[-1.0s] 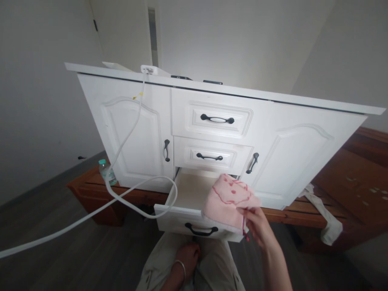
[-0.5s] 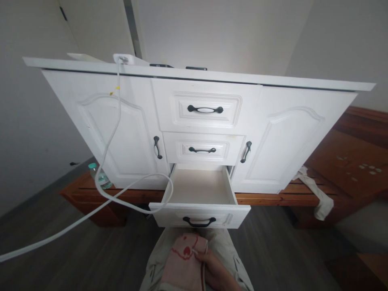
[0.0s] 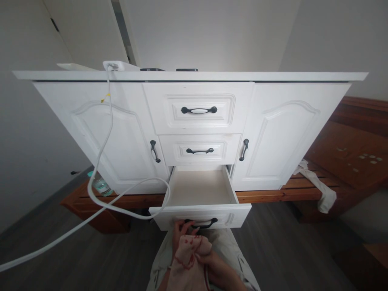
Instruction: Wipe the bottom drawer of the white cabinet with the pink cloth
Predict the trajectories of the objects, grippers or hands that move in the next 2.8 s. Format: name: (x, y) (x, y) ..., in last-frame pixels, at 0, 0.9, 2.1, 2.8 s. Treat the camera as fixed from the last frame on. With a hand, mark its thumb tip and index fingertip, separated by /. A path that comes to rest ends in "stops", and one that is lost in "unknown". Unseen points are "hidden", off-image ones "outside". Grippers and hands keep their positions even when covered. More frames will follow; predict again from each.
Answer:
pink cloth: (189, 264) (186, 257) (204, 230) (186, 174)
white drawer with black handle: (201, 219) (200, 179) stops
left hand: (195, 227)/(195, 225) (194, 180)/(196, 180) (185, 189)/(187, 187) (193, 220)/(196, 219)
right hand: (199, 263)/(190, 247) (196, 252)/(190, 246) (212, 225)/(211, 221) (185, 184)/(183, 177)

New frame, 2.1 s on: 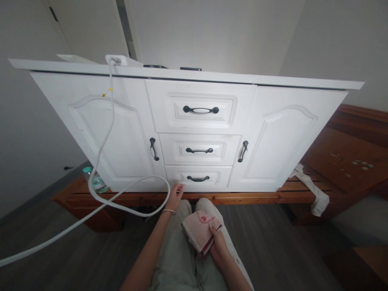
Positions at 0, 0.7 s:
pink cloth: (201, 230) (185, 173)
left hand: (183, 189)/(185, 186) (190, 219)/(193, 219)
right hand: (210, 225)/(208, 221) (183, 183)/(182, 176)

